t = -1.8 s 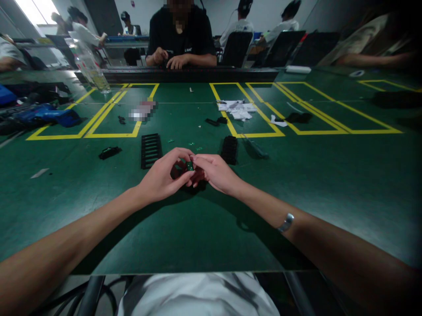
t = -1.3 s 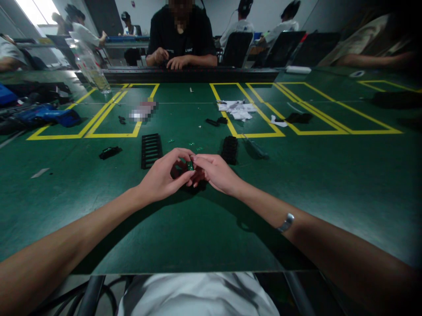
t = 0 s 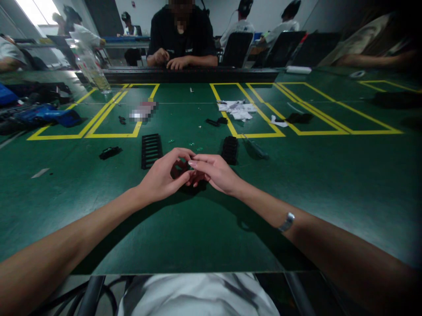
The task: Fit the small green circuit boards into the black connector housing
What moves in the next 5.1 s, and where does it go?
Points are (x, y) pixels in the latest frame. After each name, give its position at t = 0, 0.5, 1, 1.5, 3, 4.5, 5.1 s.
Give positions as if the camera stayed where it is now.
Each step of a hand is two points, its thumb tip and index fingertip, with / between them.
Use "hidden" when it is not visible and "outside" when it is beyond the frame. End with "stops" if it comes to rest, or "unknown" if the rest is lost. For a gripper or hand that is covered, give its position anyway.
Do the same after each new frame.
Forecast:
small black connector housing with green circuit board: (190, 167) (189, 164) (189, 164) (190, 163) (185, 164) (180, 169) (181, 167)
left hand: (191, 174)/(192, 162) (190, 174)/(192, 163) (189, 174)/(192, 163) (189, 174)/(192, 159) (196, 180)/(199, 162) (186, 183)/(198, 159) (193, 182)/(194, 156)
right hand: (189, 163)/(188, 169) (187, 167)/(185, 169) (187, 168)/(187, 170) (187, 166)/(185, 169) (180, 172)/(181, 176) (174, 176)/(183, 182) (176, 176)/(181, 180)

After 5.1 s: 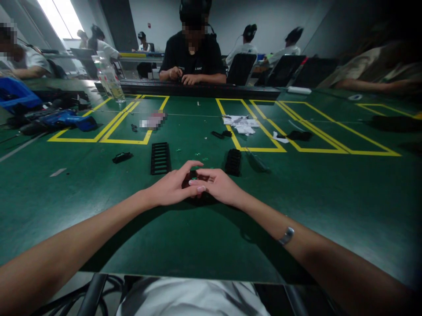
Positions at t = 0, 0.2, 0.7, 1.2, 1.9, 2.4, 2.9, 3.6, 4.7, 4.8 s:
left hand: (203, 190)/(204, 167) (204, 189)/(205, 172) (204, 187)/(207, 177) (204, 187)/(209, 175) (205, 188)/(209, 174) (205, 188)/(210, 174) (205, 188)/(210, 176) (200, 182)/(203, 171) stops
right hand: (189, 184)/(193, 188) (190, 183)/(191, 185) (191, 184)/(187, 184) (191, 184)/(188, 185) (192, 185)/(195, 190) (192, 184)/(195, 190) (192, 184)/(193, 189) (203, 162)/(199, 176) (200, 168)/(200, 180) (200, 168)/(198, 180)

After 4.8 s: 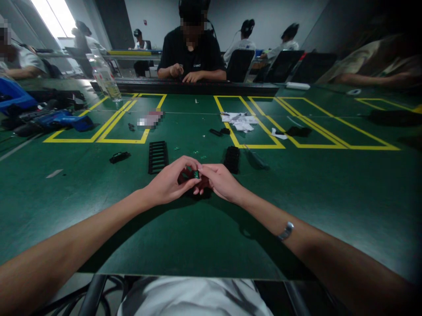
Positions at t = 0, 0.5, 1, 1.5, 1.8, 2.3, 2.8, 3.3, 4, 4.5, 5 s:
right hand: (197, 167)/(195, 179) (195, 167)/(192, 177) (197, 165)/(198, 177) (197, 165)/(200, 178) (197, 165)/(200, 177) (197, 165)/(200, 178) (197, 165)/(199, 178) (197, 164)/(198, 177) (197, 165)/(197, 178) (197, 165)/(198, 178) (196, 175)/(195, 178)

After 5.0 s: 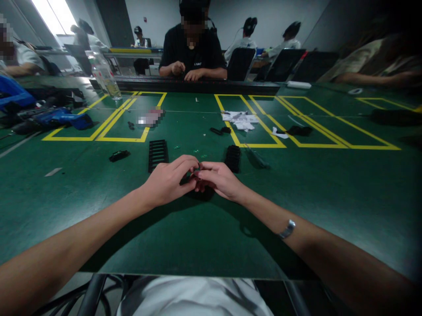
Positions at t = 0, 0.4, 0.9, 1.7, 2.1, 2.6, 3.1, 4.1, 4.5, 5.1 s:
left hand: (193, 179)/(198, 168) (194, 180)/(199, 169) (203, 186)/(205, 172) (202, 186)/(207, 172) (202, 187)/(208, 171) (201, 188)/(208, 171) (202, 188)/(206, 170) (199, 183)/(197, 168) (199, 181)/(198, 171) (200, 183)/(197, 172)
right hand: (196, 173)/(195, 177) (194, 174)/(193, 178) (190, 179)/(188, 179) (191, 179)/(189, 181) (191, 179)/(190, 182) (191, 180)/(189, 182) (190, 180)/(190, 182) (199, 165)/(196, 176) stops

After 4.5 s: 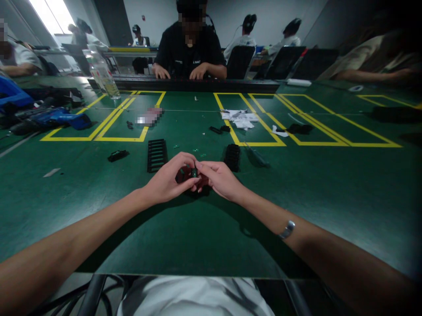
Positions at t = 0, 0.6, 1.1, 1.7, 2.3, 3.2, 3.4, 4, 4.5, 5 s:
right hand: (197, 164)/(193, 175) (197, 164)/(199, 177) (196, 164)/(198, 178) (196, 165)/(199, 178) (196, 165)/(196, 177) (193, 174)/(192, 177) (194, 172)/(191, 176) (192, 175)/(192, 177) stops

